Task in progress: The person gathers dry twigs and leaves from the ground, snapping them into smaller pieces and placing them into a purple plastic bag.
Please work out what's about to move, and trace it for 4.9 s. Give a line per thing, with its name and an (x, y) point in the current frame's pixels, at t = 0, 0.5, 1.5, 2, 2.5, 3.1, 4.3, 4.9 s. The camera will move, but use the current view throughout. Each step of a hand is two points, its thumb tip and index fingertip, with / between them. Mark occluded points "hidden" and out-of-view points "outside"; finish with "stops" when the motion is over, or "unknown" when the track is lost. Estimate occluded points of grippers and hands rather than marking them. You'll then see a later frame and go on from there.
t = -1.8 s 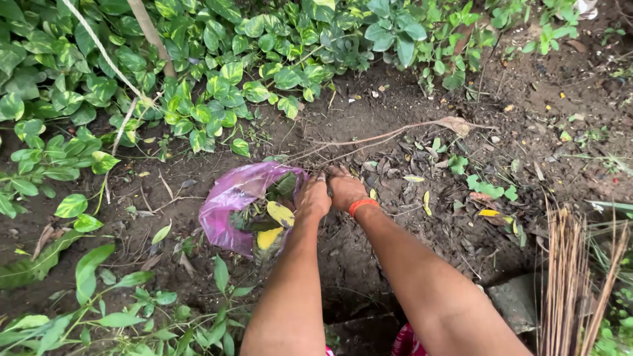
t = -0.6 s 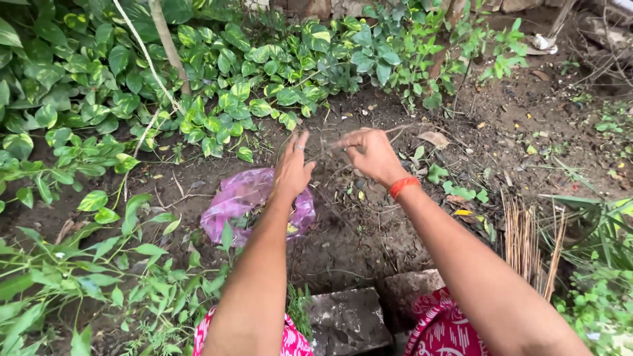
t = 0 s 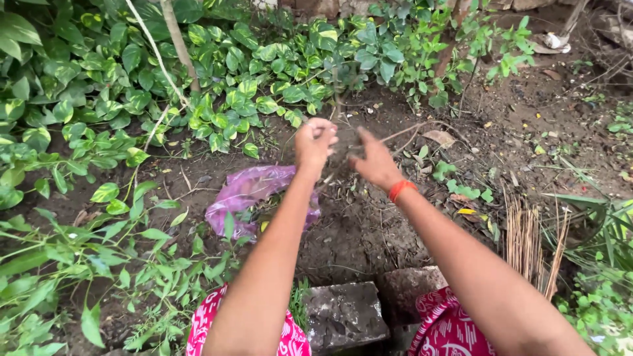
thin dry twig: (361, 146) (376, 171) (376, 181) (371, 169) (342, 165) (322, 169) (323, 154) (316, 163)
left hand: (334, 129)/(333, 126) (291, 128)/(287, 125) (319, 148)/(320, 150) (297, 148)/(298, 151) (333, 149)/(335, 147) (304, 164)/(308, 145) (322, 155)/(317, 152) (306, 131)/(311, 126)
right hand: (351, 157)/(358, 129) (365, 193)/(353, 187) (381, 184)/(381, 186) (397, 176)/(396, 178) (347, 177)/(338, 176) (330, 170)/(324, 173) (341, 131)/(335, 126) (330, 173)/(323, 169)

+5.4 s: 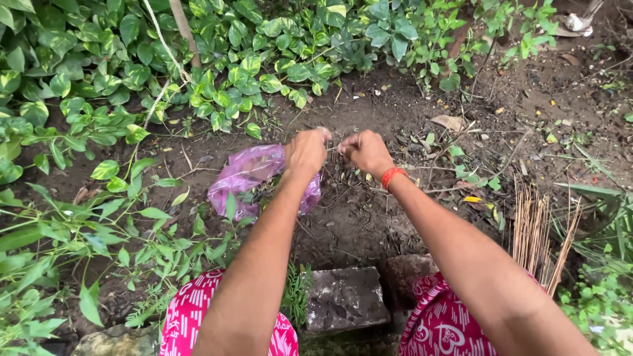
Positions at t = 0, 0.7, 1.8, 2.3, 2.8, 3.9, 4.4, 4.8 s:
thin dry twig: (334, 148) (333, 145) (334, 135) (324, 143) (318, 143) (317, 154) (315, 149) (324, 147)
left hand: (319, 147)/(329, 136) (320, 148)/(320, 146) (328, 142)/(328, 133) (325, 148)/(315, 130) (311, 138)/(305, 117) (318, 150)/(316, 152) (315, 145)/(313, 140) (319, 137)/(317, 136)
right hand: (344, 152)/(339, 151) (340, 151)/(343, 131) (344, 131)/(338, 130) (332, 160)/(326, 131) (332, 151)/(329, 146) (321, 156)/(318, 166) (319, 158)/(314, 164) (320, 149)/(321, 151)

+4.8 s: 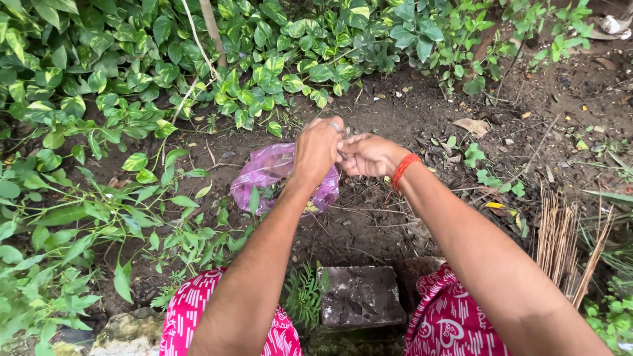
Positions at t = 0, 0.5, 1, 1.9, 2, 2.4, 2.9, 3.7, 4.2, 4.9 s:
thin dry twig: (342, 144) (337, 139) (340, 149) (334, 153) (328, 154) (311, 177) (305, 206) hidden hidden hidden
left hand: (338, 134)/(335, 133) (338, 130)/(334, 123) (344, 136)/(343, 127) (337, 145)/(335, 143) (330, 144)/(330, 142) (305, 167)/(302, 169) (298, 204)/(302, 205) (298, 219)/(302, 198) (282, 187)/(272, 178) (273, 160)/(260, 165)
right hand: (338, 146)/(339, 149) (363, 100)/(330, 140) (346, 122)/(335, 143) (334, 153)/(329, 159) (328, 150)/(320, 156) (326, 180)/(321, 185) (312, 212)/(315, 209) (324, 196)/(317, 188) (343, 203)/(339, 196) (293, 154)/(296, 157)

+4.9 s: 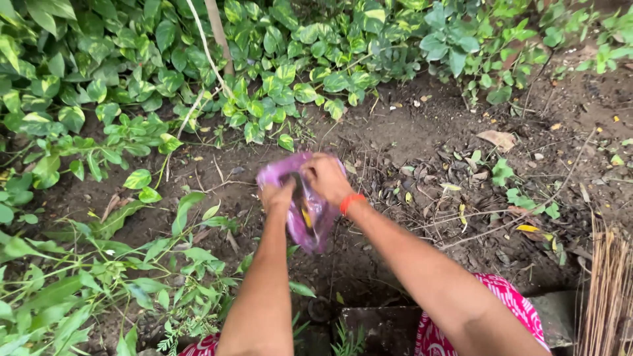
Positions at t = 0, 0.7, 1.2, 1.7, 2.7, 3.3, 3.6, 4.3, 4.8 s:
purple plastic bag: (305, 201) (308, 210) (313, 204) (313, 212) (321, 203) (336, 181) (336, 178) (342, 194) (326, 202)
left hand: (288, 174)/(273, 179) (297, 220)/(272, 180) (287, 198)/(285, 201) (272, 205)/(267, 200) (259, 166)/(263, 163) (269, 156)/(269, 163) (263, 128)/(265, 126) (286, 156)/(288, 151) (292, 170)/(274, 160)
right hand: (311, 172)/(315, 175) (334, 186)/(331, 184) (343, 172)/(339, 171) (349, 175)/(345, 165) (364, 158)/(369, 152) (377, 149)/(377, 148) (384, 127)/(379, 116) (375, 154)/(368, 145) (353, 192)/(343, 162)

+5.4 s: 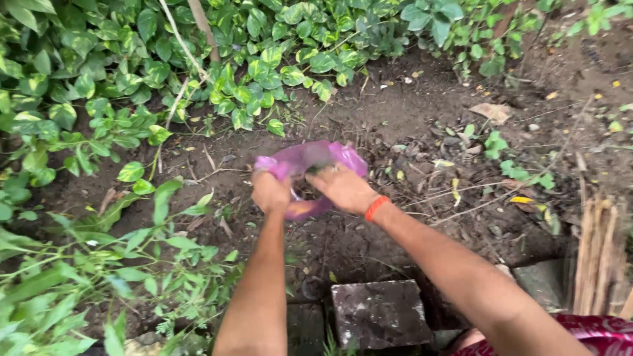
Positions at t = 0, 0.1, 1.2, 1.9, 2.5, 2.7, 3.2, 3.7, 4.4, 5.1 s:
purple plastic bag: (310, 178) (313, 179) (322, 175) (319, 175) (329, 179) stops
long forked dry twig: (522, 186) (522, 186) (522, 186) (522, 186) (522, 186) (522, 186) (522, 186) (522, 186) (485, 185) (471, 124)
left hand: (283, 172)/(269, 176) (274, 191)/(267, 182) (309, 213)/(292, 178) (326, 209)/(295, 165) (323, 163)/(325, 151) (382, 172)/(385, 164) (385, 178)/(393, 163) (398, 198)/(382, 195) (351, 165)/(343, 165) (342, 142)/(337, 132)
right hand: (330, 187)/(317, 176) (337, 187)/(331, 174) (360, 185)/(367, 177) (357, 196)/(356, 160) (400, 150)/(407, 126) (422, 168)/(447, 159) (425, 162)/(426, 170) (456, 127)/(452, 144) (438, 174)/(430, 168) (407, 159)/(420, 130)

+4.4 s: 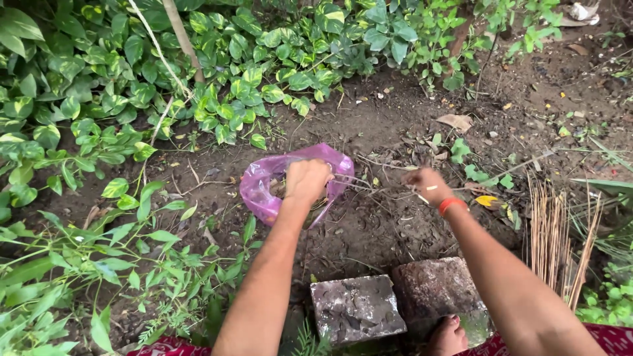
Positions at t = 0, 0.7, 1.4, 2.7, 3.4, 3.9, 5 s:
long forked dry twig: (435, 186) (412, 134) (371, 90) (378, 149) (392, 136) (372, 175) (395, 157)
left hand: (328, 177)/(321, 178) (317, 156)/(312, 147) (300, 137)/(294, 129) (300, 121)/(311, 125) (313, 150)/(316, 148) (297, 139)/(300, 137) (324, 140)/(328, 139)
right hand: (411, 183)/(404, 178) (379, 169)/(389, 143) (388, 108)/(389, 98) (391, 145)/(390, 140) (413, 131)/(412, 124) (379, 184)/(376, 175) (331, 138)/(335, 137)

